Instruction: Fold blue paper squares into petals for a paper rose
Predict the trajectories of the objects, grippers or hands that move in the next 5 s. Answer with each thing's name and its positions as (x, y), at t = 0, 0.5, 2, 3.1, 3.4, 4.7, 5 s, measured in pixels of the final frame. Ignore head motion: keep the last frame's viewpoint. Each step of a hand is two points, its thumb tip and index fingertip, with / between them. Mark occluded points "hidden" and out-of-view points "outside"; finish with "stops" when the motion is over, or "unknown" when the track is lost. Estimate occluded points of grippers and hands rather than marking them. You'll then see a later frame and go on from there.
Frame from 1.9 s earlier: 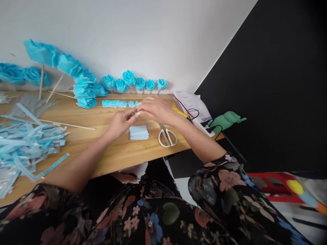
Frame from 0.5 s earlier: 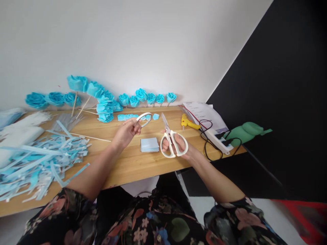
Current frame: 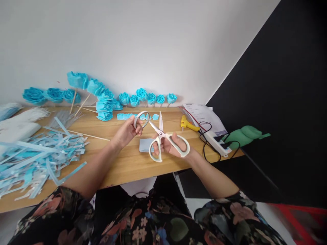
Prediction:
white tape roll: (142, 120) (151, 128) (148, 124) (153, 128) (155, 129) (152, 132) (153, 133)
white-handled scissors: (163, 137) (159, 142) (163, 148) (164, 144) (164, 145) stops
left hand: (133, 112)/(142, 124) (143, 125)/(149, 135) (140, 120)/(146, 130) (146, 131)/(150, 137) (149, 132)/(149, 137) (145, 129)/(147, 141) (148, 134)/(149, 141)
right hand: (172, 127)/(151, 140) (163, 136)/(146, 145) (166, 146)/(151, 150) (164, 140)/(151, 144) (164, 142)/(150, 145) (164, 146)/(152, 153) unknown

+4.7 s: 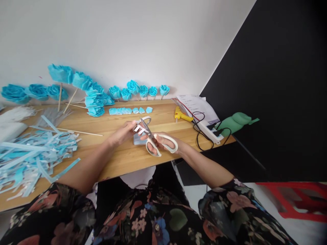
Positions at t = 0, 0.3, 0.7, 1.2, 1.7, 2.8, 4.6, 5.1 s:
white tape roll: (144, 123) (145, 124) (146, 123) (148, 121) (143, 120) (144, 121) (169, 119) (169, 119)
white-handled scissors: (152, 137) (153, 136) (155, 135) (159, 133) (155, 139) (158, 135) (195, 143) (165, 128)
left hand: (136, 121)/(140, 133) (140, 126)/(142, 134) (138, 125)/(144, 133) (142, 126)/(145, 130) (140, 120)/(140, 126) (140, 123)/(140, 131) (168, 118)/(169, 113) unknown

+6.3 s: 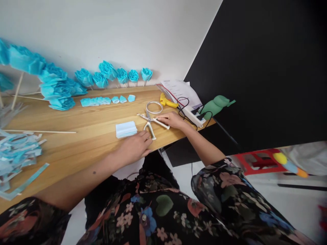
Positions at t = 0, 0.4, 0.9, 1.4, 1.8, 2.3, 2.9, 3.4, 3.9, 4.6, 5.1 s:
white-handled scissors: (151, 122) (142, 122) stops
blue and white paper square: (126, 128) (126, 128) (126, 128) (126, 128) (126, 129) (118, 104) (110, 112) stops
left hand: (151, 149)/(149, 144) (139, 132)/(140, 129) (118, 120)/(117, 123) (116, 118)/(117, 121) (116, 118)/(116, 123) (98, 102)/(114, 118) (109, 111)/(111, 103) (112, 112)/(113, 105) (114, 116)/(114, 107) (115, 117)/(115, 107) (117, 117)/(114, 104)
right hand: (157, 119)/(154, 118) (158, 117)/(156, 114) (144, 134)/(141, 125) (136, 130)/(132, 130) (135, 127)/(132, 129) (128, 109)/(126, 112) (126, 104)/(117, 100) (119, 112)/(117, 113) (120, 117)/(118, 116) (120, 116)/(121, 116) (120, 114)/(119, 110)

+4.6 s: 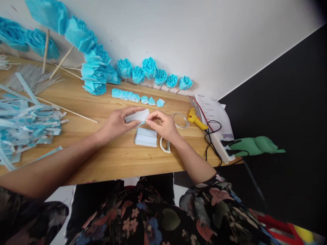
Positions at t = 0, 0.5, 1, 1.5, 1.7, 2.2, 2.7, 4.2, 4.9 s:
blue and white paper square: (137, 117) (139, 116) (140, 115) (144, 113) (145, 113) (144, 113) (144, 113) (140, 114) (141, 113)
left hand: (141, 121)/(144, 109) (144, 122)/(145, 106) (140, 120)/(143, 106) (140, 118)/(140, 98) (142, 116)/(139, 94) (146, 121)/(144, 123) (140, 114)/(136, 123) (144, 119)/(137, 127) (143, 121)/(136, 128)
right hand: (146, 121)/(147, 121) (148, 119)/(148, 114) (148, 119)/(147, 109) (147, 121)/(146, 102) (147, 123)/(145, 102) (146, 123)/(145, 103) (146, 123)/(144, 104) (145, 124)/(140, 125) (146, 119)/(145, 120)

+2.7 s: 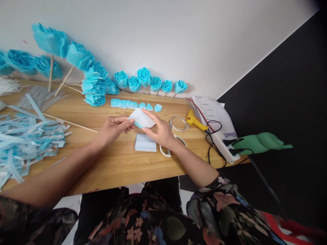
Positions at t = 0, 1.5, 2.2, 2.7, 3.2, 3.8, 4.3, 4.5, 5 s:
blue and white paper square: (142, 119) (138, 121) (138, 120) (135, 117) (138, 120) (139, 120) (142, 122) stops
left hand: (136, 121)/(134, 129) (141, 125)/(135, 133) (140, 128)/(135, 135) (138, 122)/(132, 130) (139, 126)/(135, 133) stops
right hand: (144, 128)/(140, 111) (143, 130)/(138, 131) (143, 125)/(143, 126) (141, 131)/(136, 124) (142, 127)/(142, 127) (144, 125)/(143, 115) (141, 127)/(138, 122) (142, 126)/(141, 125) (142, 127)/(140, 123)

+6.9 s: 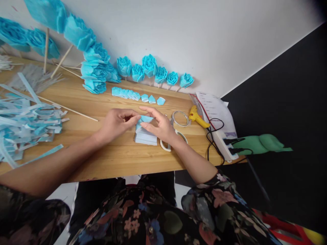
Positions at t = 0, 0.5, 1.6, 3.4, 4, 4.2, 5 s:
blue and white paper square: (145, 121) (147, 114) (145, 118) (141, 118) (140, 111) stops
right hand: (141, 123)/(139, 109) (148, 116)/(146, 103) (146, 119)/(143, 107) (147, 116)/(141, 103) (146, 119)/(141, 117) (143, 120)/(143, 121) (146, 117)/(144, 113)

